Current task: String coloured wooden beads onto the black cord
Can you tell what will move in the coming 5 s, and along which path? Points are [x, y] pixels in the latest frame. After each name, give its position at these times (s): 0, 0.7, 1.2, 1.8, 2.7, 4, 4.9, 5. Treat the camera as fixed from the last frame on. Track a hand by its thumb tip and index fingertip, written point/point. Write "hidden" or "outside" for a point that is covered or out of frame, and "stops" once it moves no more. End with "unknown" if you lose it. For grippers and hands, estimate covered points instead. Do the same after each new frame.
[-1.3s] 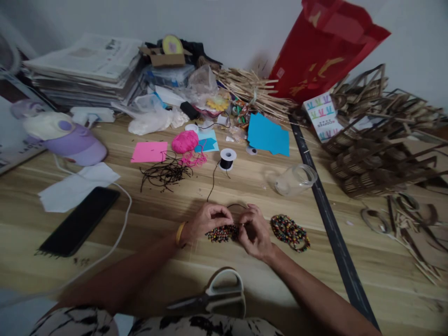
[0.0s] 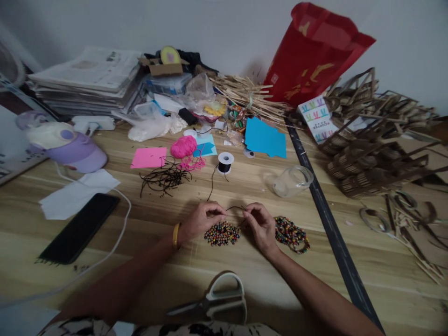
left hand: [225, 217]/[226, 218] [231, 223]/[231, 226] [231, 224]/[230, 227] [229, 225]/[228, 228] [229, 220]/[228, 218] stops
right hand: [246, 213]/[246, 212] [245, 212]/[243, 215] [243, 213]/[242, 212] [244, 211]/[243, 212] [236, 222]/[232, 223] [235, 223]/[234, 227] stops

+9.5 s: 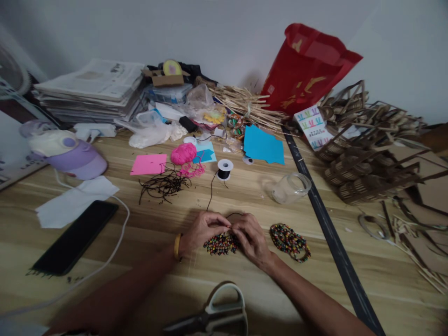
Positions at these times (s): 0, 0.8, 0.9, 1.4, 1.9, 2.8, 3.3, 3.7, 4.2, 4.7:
left hand: [229, 230]/[230, 229] [230, 231]/[230, 229] [230, 231]/[230, 228] [229, 231]/[229, 230] [229, 231]/[229, 230] [230, 229]/[228, 231] [230, 227]/[228, 229] [231, 228]/[229, 230] [231, 228]/[230, 229] [232, 234]/[235, 236]
right hand: [236, 232]/[233, 233] [235, 232]/[231, 233] [235, 232]/[231, 233] [234, 232]/[231, 233] [232, 234]/[231, 233] [235, 234]/[234, 233] [238, 228]/[236, 223] [232, 232]/[233, 231] [236, 227]/[235, 228] [244, 218]/[243, 220]

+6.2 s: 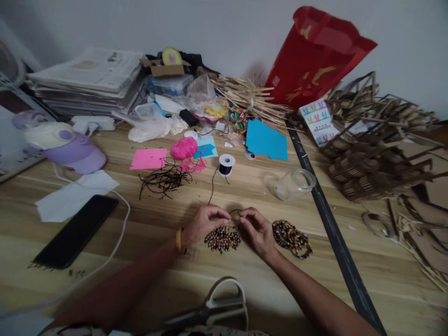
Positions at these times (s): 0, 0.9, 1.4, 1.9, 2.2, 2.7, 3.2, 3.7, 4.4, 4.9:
right hand: [241, 220]/[240, 219] [239, 226]/[236, 229] [239, 227]/[236, 229] [238, 227]/[236, 229] stops

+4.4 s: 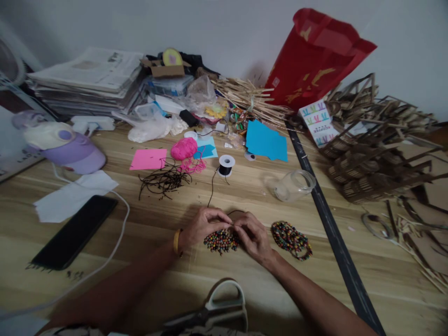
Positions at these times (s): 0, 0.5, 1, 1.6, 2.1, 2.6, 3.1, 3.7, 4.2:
right hand: [237, 228]/[234, 230] [235, 229]/[233, 230] [233, 232]/[234, 230] [237, 226]/[238, 225] [245, 217]/[242, 215] [272, 205]/[266, 202] [233, 225]/[231, 219] [234, 226]/[231, 226] [234, 226]/[231, 227]

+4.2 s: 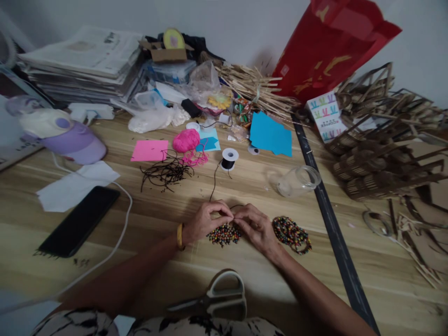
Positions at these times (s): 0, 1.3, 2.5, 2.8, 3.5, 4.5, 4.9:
left hand: [234, 218]/[233, 220] [233, 215]/[232, 218] [230, 213]/[230, 215] [232, 217]/[232, 219] [232, 216]/[231, 218] [223, 215]/[224, 218] [223, 220]/[222, 222]

